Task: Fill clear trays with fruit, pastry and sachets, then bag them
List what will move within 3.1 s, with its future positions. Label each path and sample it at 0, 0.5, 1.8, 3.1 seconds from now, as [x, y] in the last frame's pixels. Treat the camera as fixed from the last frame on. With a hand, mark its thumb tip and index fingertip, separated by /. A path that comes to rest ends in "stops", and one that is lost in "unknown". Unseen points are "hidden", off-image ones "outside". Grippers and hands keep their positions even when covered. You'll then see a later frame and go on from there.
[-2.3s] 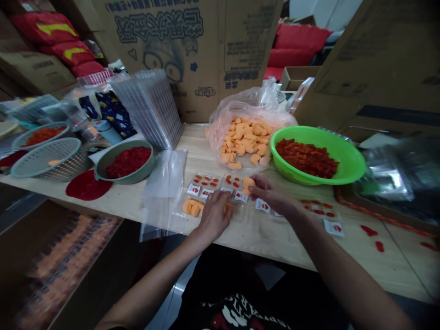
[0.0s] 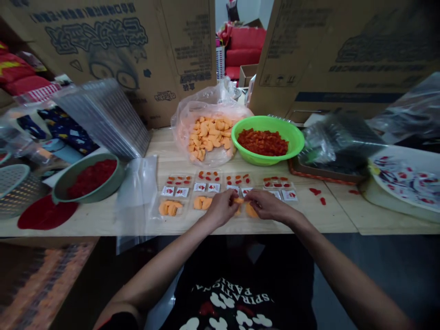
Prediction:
orange pastry pieces: hidden hidden [202, 152] [288, 212]
right hand: [256, 202]/[246, 202] [259, 223]/[247, 216] [220, 156]/[211, 150] [307, 210]/[293, 204]

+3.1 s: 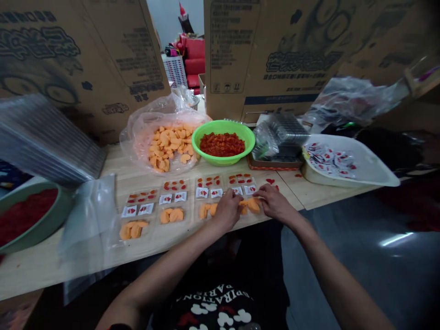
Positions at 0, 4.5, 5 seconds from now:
clear plastic tray lid: hidden [334, 117] [338, 135]
left hand: [239, 206]/[243, 202] [167, 156]/[169, 158] [192, 156]/[194, 160]
right hand: [263, 200]/[253, 197] [344, 128]/[362, 117] unknown

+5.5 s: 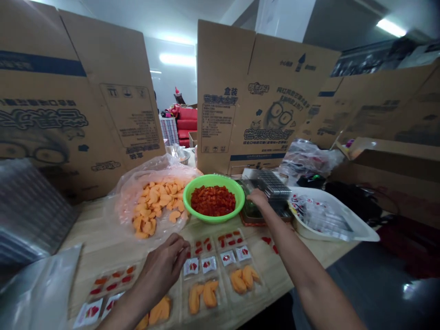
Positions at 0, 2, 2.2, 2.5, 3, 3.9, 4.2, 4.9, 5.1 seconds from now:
stack of clear plastic lids: hidden [120, 307] [128, 299] [114, 310] [123, 304] [108, 304] [94, 286] [117, 280] [115, 283]
clear plastic tray lid: hidden hidden hidden hidden hidden hidden [78, 316] [190, 229] [206, 217]
left hand: [187, 249]/[191, 255] [115, 318]/[127, 310] [111, 322]/[126, 312] [102, 327]/[122, 309] [107, 323]/[120, 311] [95, 316]/[116, 298] [72, 299]/[111, 267] [101, 287]/[101, 273] [97, 282]/[109, 270]

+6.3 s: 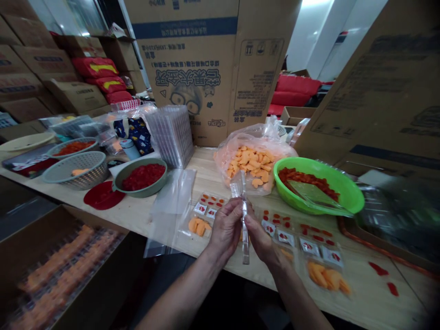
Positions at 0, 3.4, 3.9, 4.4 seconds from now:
stack of clear plastic lids: [243, 215] [239, 210] [241, 210] [268, 208]
clear plastic tray lid: hidden hidden [226, 200] [203, 218]
left hand: [245, 206]/[244, 205] [240, 208]/[238, 207] [230, 209]/[228, 212] [199, 206]/[194, 196]
right hand: [246, 215]/[238, 196] [243, 209]/[228, 197] [235, 215]/[233, 192] [264, 209]/[264, 187]

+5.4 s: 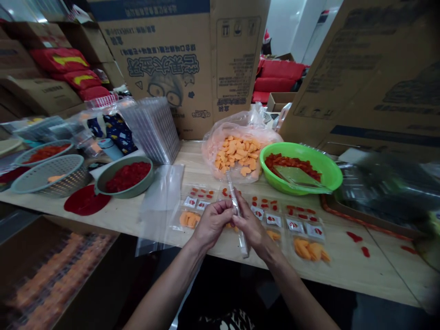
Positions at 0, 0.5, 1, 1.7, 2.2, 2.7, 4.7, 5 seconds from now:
stack of clear plastic lids: [237, 213] [236, 210] [233, 209] [234, 211] [234, 213] [267, 220] [261, 222] [273, 232]
clear plastic tray lid: hidden hidden hidden hidden [225, 204] [226, 215] [232, 208] [232, 208]
left hand: [239, 209]/[236, 213] [236, 207]/[235, 205] [235, 205]/[234, 207] [236, 206]/[236, 205] [235, 207]/[233, 210] [218, 202]/[217, 206] [266, 210]/[262, 214] [271, 217]/[266, 221]
right hand: [232, 215]/[233, 189] [239, 209]/[226, 197] [233, 211]/[226, 193] [242, 205]/[231, 214] [229, 214]/[221, 196] [256, 217]/[268, 200] [270, 213]/[250, 211] [274, 224]/[257, 204]

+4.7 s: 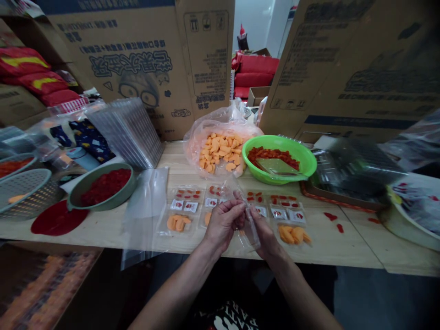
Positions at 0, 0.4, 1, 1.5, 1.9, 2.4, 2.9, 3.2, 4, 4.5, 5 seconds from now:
stack of clear plastic lids: [244, 216] [255, 224] [290, 218] [302, 224] [302, 224] [302, 224] [302, 224] [302, 224] hidden hidden hidden
clear plastic bag: [145, 214] [145, 214] [145, 214] [145, 214] [145, 214] [145, 214] [145, 214] [145, 214] [145, 214] [145, 210] [163, 196]
left hand: [247, 204]/[245, 208] [252, 210]/[248, 215] [241, 209]/[239, 203] [269, 247]/[266, 221] [231, 229]/[223, 203] [211, 247]/[222, 208] [227, 230]/[223, 206] [198, 215]/[197, 204] [197, 215]/[198, 205] [155, 239]/[151, 227] [180, 208]/[182, 210]
right hand: [252, 206]/[234, 207] [256, 217]/[240, 198] [278, 221]/[284, 208] [266, 207]/[267, 195] [241, 201]/[240, 188] [249, 195]/[249, 185] [224, 197]/[222, 185] [222, 201]/[218, 190] [198, 208]/[198, 197] [211, 205]/[212, 193] [201, 210]/[192, 201]

